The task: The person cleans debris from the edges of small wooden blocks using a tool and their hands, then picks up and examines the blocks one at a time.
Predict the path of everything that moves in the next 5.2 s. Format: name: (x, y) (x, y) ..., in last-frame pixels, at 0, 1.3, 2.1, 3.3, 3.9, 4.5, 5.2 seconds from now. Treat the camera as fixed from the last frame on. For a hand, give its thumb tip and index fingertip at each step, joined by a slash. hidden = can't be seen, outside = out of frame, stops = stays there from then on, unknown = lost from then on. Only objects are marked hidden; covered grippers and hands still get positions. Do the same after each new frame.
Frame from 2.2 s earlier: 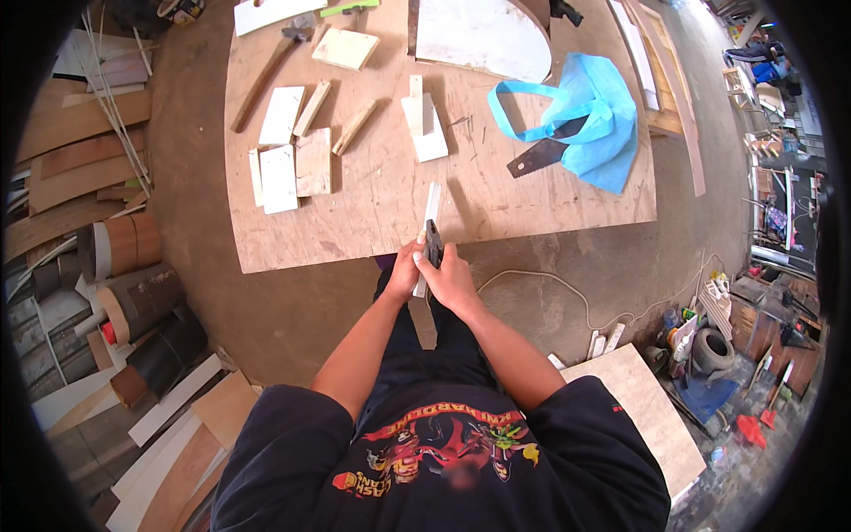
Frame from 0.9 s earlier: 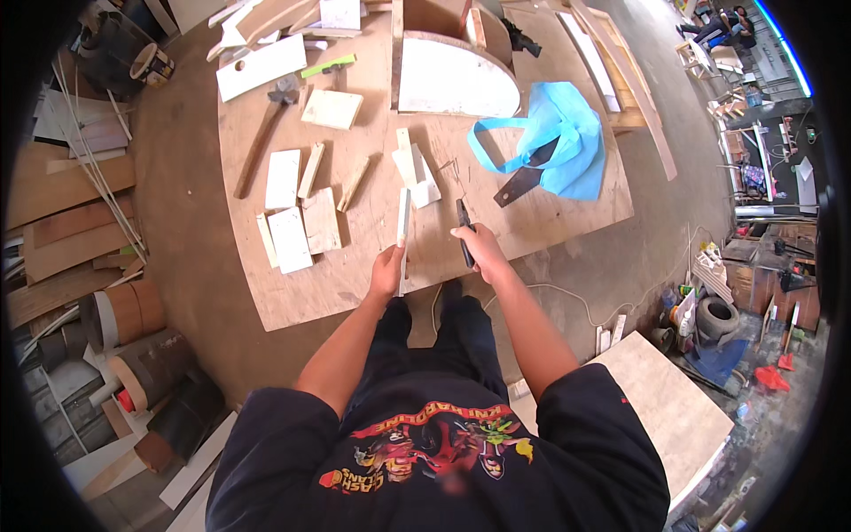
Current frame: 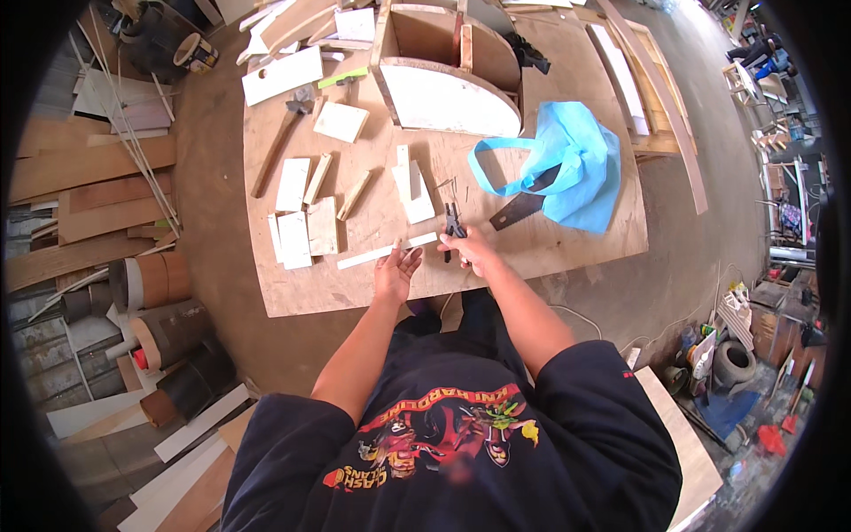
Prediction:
black-handled pliers: (453, 230) (418, 272) (429, 293) (422, 297) (421, 297) (420, 296) (422, 288)
long thin white-edged wood strip: (386, 250) (390, 268) (358, 283) (354, 275) (351, 269) (358, 273) (356, 274)
left hand: (396, 243)/(399, 240) (390, 263)/(393, 272) (400, 299)/(387, 284) (394, 295)/(377, 286) (389, 292)/(374, 282) (395, 290)/(379, 283) (398, 288)/(375, 281)
right hand: (443, 236)/(444, 233) (414, 277)/(415, 283) (436, 312)/(438, 309) (424, 316)/(429, 313) (418, 314)/(426, 318) (418, 316)/(428, 316) (412, 297)/(428, 305)

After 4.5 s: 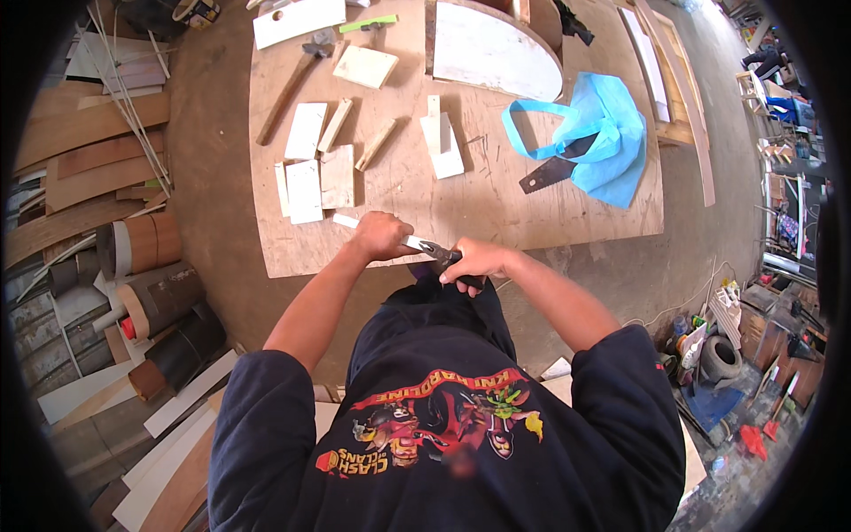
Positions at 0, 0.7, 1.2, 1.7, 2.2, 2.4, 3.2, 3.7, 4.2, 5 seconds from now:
black-handled pliers: (445, 258) (446, 250) (485, 176) (449, 168) (422, 193) (412, 174) (433, 193) (460, 254) (447, 258) (443, 256)
long thin white-edged wood strip: (376, 231) (373, 232) (408, 202) (413, 132) stops
short pale wooden slat: (335, 125) (335, 125) (335, 125) (335, 125) (335, 125) (335, 125) (362, 137) (417, 235) stops
left hand: (415, 252)/(397, 243) (417, 250)/(391, 241) (417, 175)/(411, 181) (394, 155)/(375, 142) (393, 176)/(378, 176) (386, 166)/(373, 164) (356, 151)/(351, 142) (402, 230)/(417, 219) (413, 197)/(406, 169) (416, 194)/(398, 169)
right hand: (444, 279)/(452, 280) (436, 258)/(451, 269) (475, 173)/(476, 186) (437, 173)/(447, 181) (426, 202)/(434, 201) (414, 181)/(423, 182) (427, 202)/(439, 203) (459, 265)/(466, 263) (447, 269)/(454, 268) (437, 263)/(445, 268)

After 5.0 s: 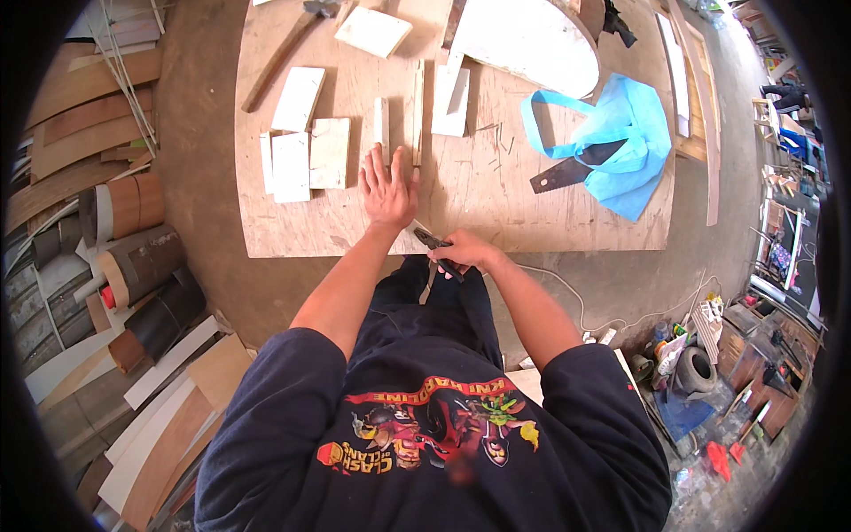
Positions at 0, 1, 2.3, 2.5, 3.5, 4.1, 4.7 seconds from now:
black-handled pliers: (437, 247) (454, 223) (391, 162) (363, 140) (455, 224) (456, 237) (447, 237)
short pale wooden slat: (415, 227) (418, 228) (396, 125) stops
bare tan wooden block: (330, 153) (330, 153) (330, 153) (331, 152) (407, 216) stops
left hand: (416, 178)/(398, 148) (416, 177)/(404, 152) (355, 158)/(337, 158) (334, 186)/(323, 192) (404, 225)/(372, 199) (417, 226)/(404, 172) (406, 198)/(408, 176)
right hand: (431, 255)/(438, 260) (445, 230)/(454, 237) (383, 164)/(391, 174) (355, 145)/(367, 145) (446, 230)/(453, 237) (454, 247)/(459, 250) (440, 242)/(450, 254)

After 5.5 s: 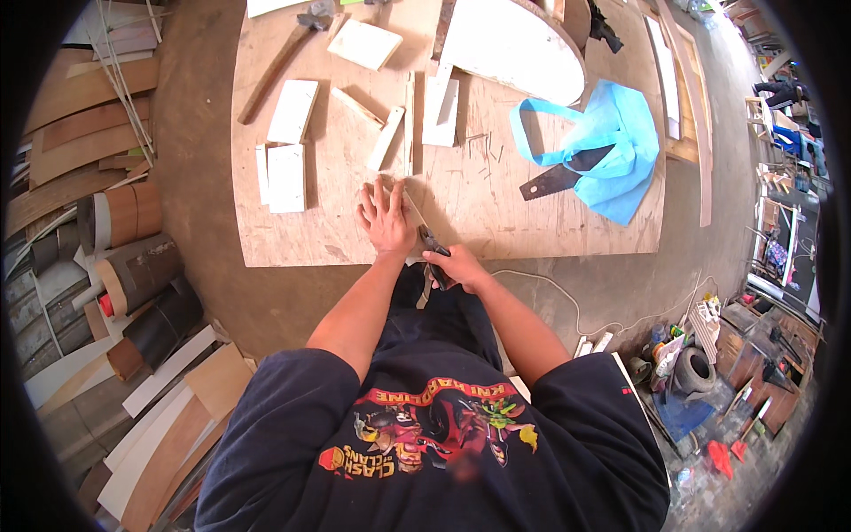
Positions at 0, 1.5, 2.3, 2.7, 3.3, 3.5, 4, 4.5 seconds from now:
black-handled pliers: (433, 247) (433, 247) (434, 245) (433, 246) (477, 178) (447, 222) (430, 225) (431, 224)
right hand: (425, 254)/(432, 268) (427, 251)/(430, 267) (428, 246)/(431, 263) (426, 247)/(429, 267) (472, 171)/(474, 191) (447, 219)/(449, 235) (428, 226)/(439, 249) (423, 248)/(449, 217)

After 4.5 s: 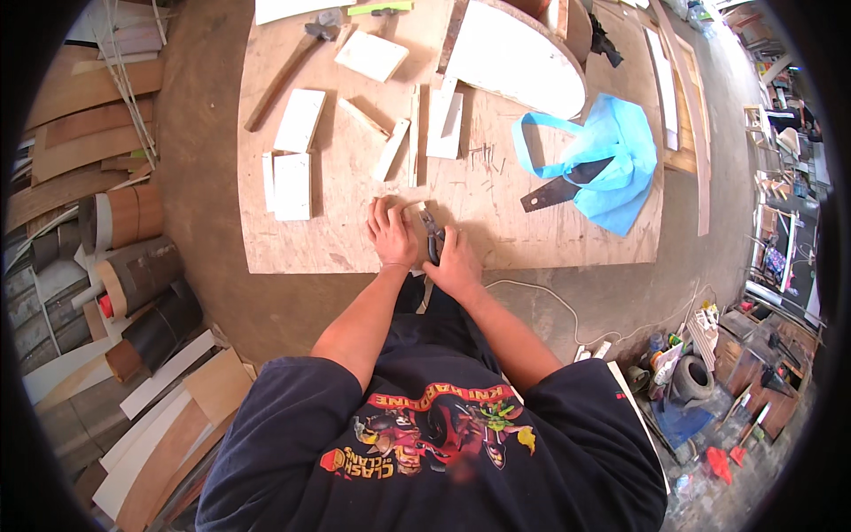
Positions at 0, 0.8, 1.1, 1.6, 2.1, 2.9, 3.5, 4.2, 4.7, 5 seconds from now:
black-handled pliers: (433, 234) (428, 233) (429, 234) (431, 233) (467, 192) (437, 194) (412, 131) (394, 169) (405, 205) (417, 251)
bare tan wooden block: (416, 233) (414, 225) (417, 226) (417, 226) (418, 236) (402, 210) (385, 113) stops
white-faced wooden block: (299, 120) (299, 120) (299, 120) (299, 120) (299, 120) (299, 120) (299, 120) (301, 119) (357, 188) (393, 232)
left hand: (407, 215)/(400, 205) (409, 214)/(398, 207) (411, 214)/(399, 206) (408, 213)/(398, 208) (419, 224)/(395, 206) (382, 188)/(375, 189) (367, 89)/(354, 92) (324, 140)/(293, 124) (379, 213)/(353, 196) (403, 262)/(385, 238)
right hand: (426, 258)/(451, 227) (429, 261)/(446, 241) (429, 260)/(445, 236) (440, 259)/(450, 235) (456, 193)/(463, 200) (430, 203)/(437, 204) (400, 142)/(408, 145) (383, 186)/(400, 184) (399, 222)/(408, 219) (417, 260)/(420, 259)

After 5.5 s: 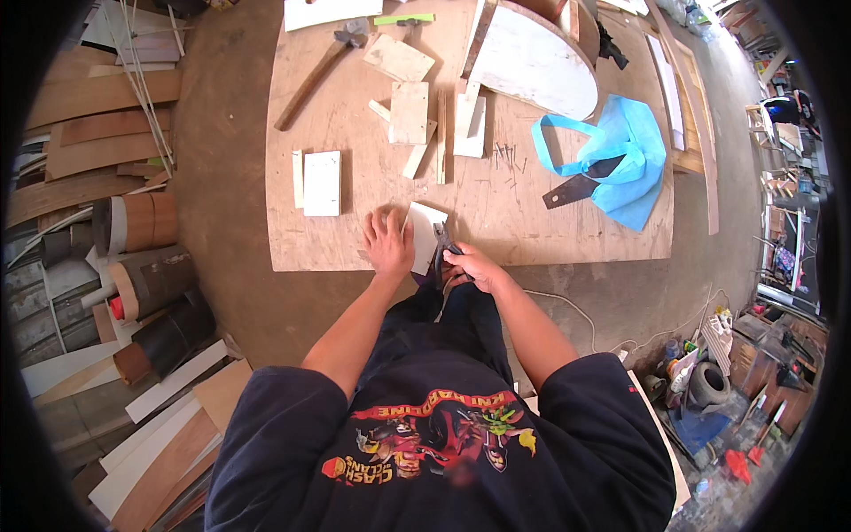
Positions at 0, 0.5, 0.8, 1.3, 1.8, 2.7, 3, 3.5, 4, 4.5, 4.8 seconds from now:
black-handled pliers: (443, 247) (440, 248) (439, 249) (479, 195) (455, 244) (427, 254) (424, 254) (423, 253) (420, 250) (491, 180) (463, 187)
white-faced wooden block: (423, 237) (424, 234) (423, 234) (421, 237) (406, 235) (401, 226) (400, 224) (400, 224) (401, 222) (401, 224) (404, 216)
left hand: (412, 227)/(397, 210) (416, 211)/(392, 199) (417, 212)/(393, 199) (425, 218)/(398, 198) (418, 215)/(382, 208) (396, 210)/(381, 197) (396, 211)/(380, 198) (396, 210)/(380, 198) (393, 212)/(378, 198) (421, 221)/(378, 195) (418, 210)/(377, 189)
right hand: (442, 254)/(440, 256) (432, 260)/(434, 260) (430, 259)/(430, 262) (471, 197)/(473, 206) (452, 249)/(450, 256) (419, 263)/(420, 271) (416, 267)/(419, 271) (422, 254)/(418, 270) (413, 251)/(414, 272) (483, 179)/(477, 191) (445, 193)/(452, 198)

